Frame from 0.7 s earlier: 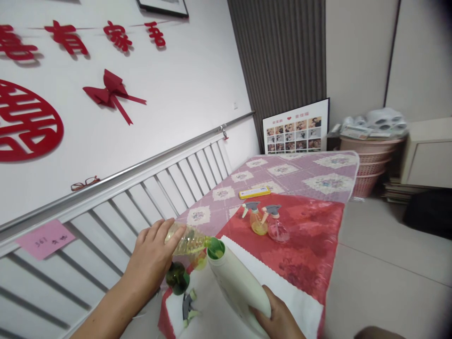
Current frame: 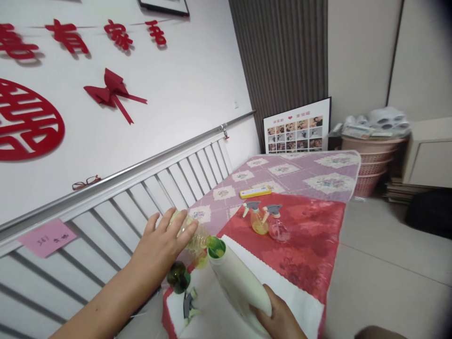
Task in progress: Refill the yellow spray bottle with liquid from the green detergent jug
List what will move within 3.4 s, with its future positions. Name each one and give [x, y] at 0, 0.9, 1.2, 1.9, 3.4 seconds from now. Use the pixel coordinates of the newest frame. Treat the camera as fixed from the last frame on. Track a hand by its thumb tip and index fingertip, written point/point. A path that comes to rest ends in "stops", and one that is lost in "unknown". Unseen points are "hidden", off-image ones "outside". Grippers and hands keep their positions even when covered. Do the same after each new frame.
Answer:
yellow ribbed spray bottle: [191, 234] [183, 249] [166, 298] [191, 327] [196, 330]
pale green detergent jug: [239, 284] [227, 285] [212, 286] [193, 283] [193, 283]
grey and pale green trigger spray head: [189, 304] [189, 304] [189, 304] [189, 304] [177, 258]
left hand: [172, 235]/[195, 223] [174, 262]/[179, 234] [172, 306]/[154, 294] [196, 338]/[178, 329] outside/[182, 327]

